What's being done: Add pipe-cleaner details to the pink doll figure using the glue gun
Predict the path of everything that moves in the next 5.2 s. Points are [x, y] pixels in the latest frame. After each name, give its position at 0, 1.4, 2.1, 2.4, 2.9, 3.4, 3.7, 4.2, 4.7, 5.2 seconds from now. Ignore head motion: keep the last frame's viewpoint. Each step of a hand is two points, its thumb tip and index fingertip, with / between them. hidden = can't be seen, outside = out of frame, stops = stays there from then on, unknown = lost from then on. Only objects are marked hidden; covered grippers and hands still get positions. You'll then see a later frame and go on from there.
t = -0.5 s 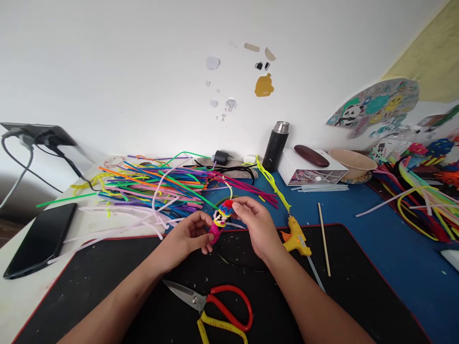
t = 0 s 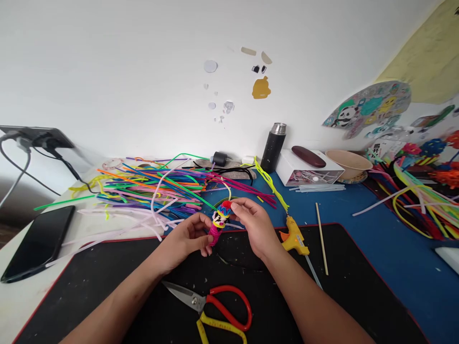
pink pipe-cleaner doll figure: [217, 226] [217, 224] [211, 220] [213, 221] [212, 222] [208, 220] stops
small red pipe-cleaner piece: [227, 204] [228, 203] [225, 206] [225, 206] [220, 210] [211, 221] [210, 223] [210, 221] stops
left hand: [218, 237]/[211, 230] [217, 237]/[210, 230] [214, 226]/[207, 227] [216, 228]/[208, 230] [211, 229]/[206, 231] stops
right hand: [230, 203]/[229, 205] [233, 202]/[233, 205] [230, 204]/[229, 207] [229, 204]/[228, 208] [224, 208]/[224, 212] [215, 219]/[215, 222] [213, 221]/[213, 224] [214, 225]/[210, 222] [217, 224]/[214, 224] [217, 226]/[216, 226]

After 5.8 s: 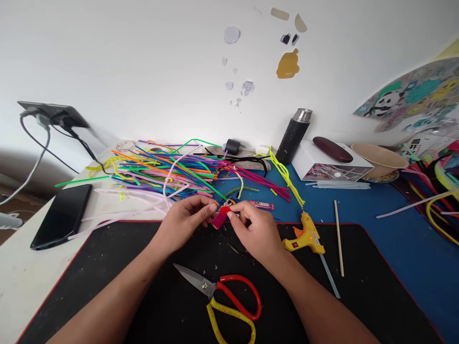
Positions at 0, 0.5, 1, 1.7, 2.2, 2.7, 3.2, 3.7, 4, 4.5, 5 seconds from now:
left hand: [220, 206]/[217, 210] [224, 214]/[220, 221] [224, 217]/[220, 222] [226, 212]/[223, 218] [227, 210]/[224, 218] [226, 208]/[222, 219] [224, 207]/[220, 219] [229, 216]/[226, 202] [225, 218]/[230, 208] [223, 216]/[227, 210] [220, 212]/[223, 209]
right hand: [231, 213]/[229, 213] [229, 215]/[226, 215] [226, 212]/[225, 218] [228, 205]/[231, 217] [230, 205]/[232, 216] [234, 201]/[233, 214] [228, 210]/[227, 205] [232, 212]/[230, 212] [230, 215]/[228, 215] [227, 216]/[223, 214] [227, 219]/[221, 214]

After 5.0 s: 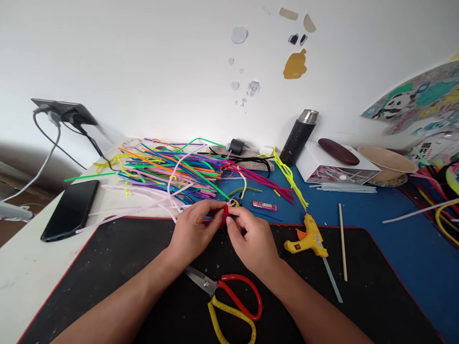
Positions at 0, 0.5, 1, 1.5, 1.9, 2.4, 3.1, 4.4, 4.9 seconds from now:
small red pipe-cleaner piece: [226, 209] [225, 209] [228, 208] [231, 207] [228, 211] [228, 211] [228, 211] [225, 207] [220, 201]
left hand: [223, 211]/[226, 208] [221, 208]/[225, 205] [224, 210]/[226, 207] [222, 201]/[223, 202] [226, 209]/[227, 206] [227, 211]/[229, 207] [228, 210]/[229, 208] [225, 209]/[226, 205] [220, 204]/[223, 198]
right hand: [230, 219]/[224, 214] [227, 219]/[221, 210] [233, 209]/[229, 210] [235, 207]/[233, 209] [231, 212]/[230, 213] [233, 209]/[231, 212] [231, 211]/[230, 213] [232, 209]/[231, 213] [234, 206]/[233, 213]

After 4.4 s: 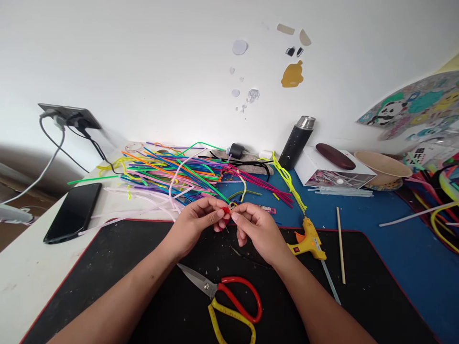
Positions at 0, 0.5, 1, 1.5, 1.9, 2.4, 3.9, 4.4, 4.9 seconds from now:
pink pipe-cleaner doll figure: [227, 218] [227, 218] [227, 218] [227, 218] [227, 218] [227, 218] [233, 208] stops
small red pipe-cleaner piece: [225, 210] [221, 204] [218, 203] [216, 201] [219, 211] [227, 216] [254, 190] [250, 193] [248, 195]
left hand: [226, 211]/[227, 208] [221, 207]/[224, 201] [220, 206]/[218, 202] [218, 203]/[218, 199] [223, 210]/[222, 202] [227, 215]/[224, 209] [227, 215]/[221, 213] stops
right hand: [232, 212]/[231, 216] [234, 209]/[233, 216] [233, 210]/[232, 216] [229, 214]/[229, 221] [234, 209]/[233, 215] [230, 219]/[229, 222] [255, 192]/[255, 198] [252, 195]/[252, 202] [250, 196]/[250, 203]

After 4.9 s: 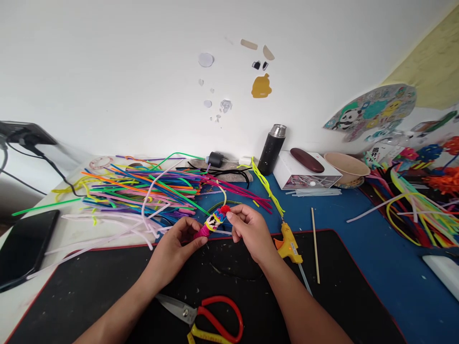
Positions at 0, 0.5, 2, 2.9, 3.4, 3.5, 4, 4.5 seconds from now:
pink pipe-cleaner doll figure: [210, 225] [209, 225] [191, 214] [195, 218] stops
small red pipe-cleaner piece: [224, 209] [223, 209] [205, 230] [206, 233] [205, 236] stops
left hand: [206, 235]/[199, 232] [205, 235]/[198, 231] [191, 221]/[187, 214] [194, 223]/[191, 214] [195, 225]/[192, 216] stops
right hand: [227, 211]/[228, 217] [226, 211]/[227, 216] [205, 234]/[208, 238] [206, 237]/[206, 239] [204, 241]/[203, 238] [205, 239]/[202, 240] [206, 240]/[205, 240] [208, 236]/[206, 239]

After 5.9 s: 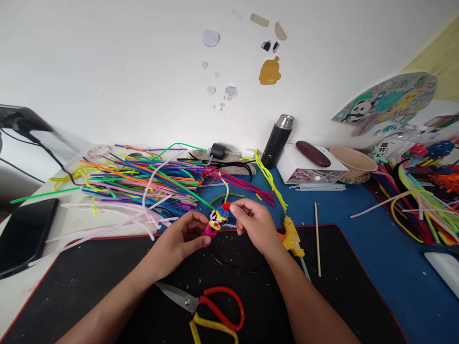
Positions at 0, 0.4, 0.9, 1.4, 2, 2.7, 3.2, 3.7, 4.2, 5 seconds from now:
pink pipe-cleaner doll figure: [214, 224] [215, 223] [215, 224] [215, 225] [215, 226] [214, 224] [214, 224] [214, 224] [213, 224] [203, 215]
left hand: [212, 237]/[208, 226] [213, 237]/[208, 226] [214, 238]/[209, 227] [214, 238]/[209, 227] [214, 239]/[208, 228] [212, 238]/[206, 227] [212, 237]/[207, 226] [212, 238]/[207, 227] [211, 238]/[207, 227] [202, 226]/[200, 221]

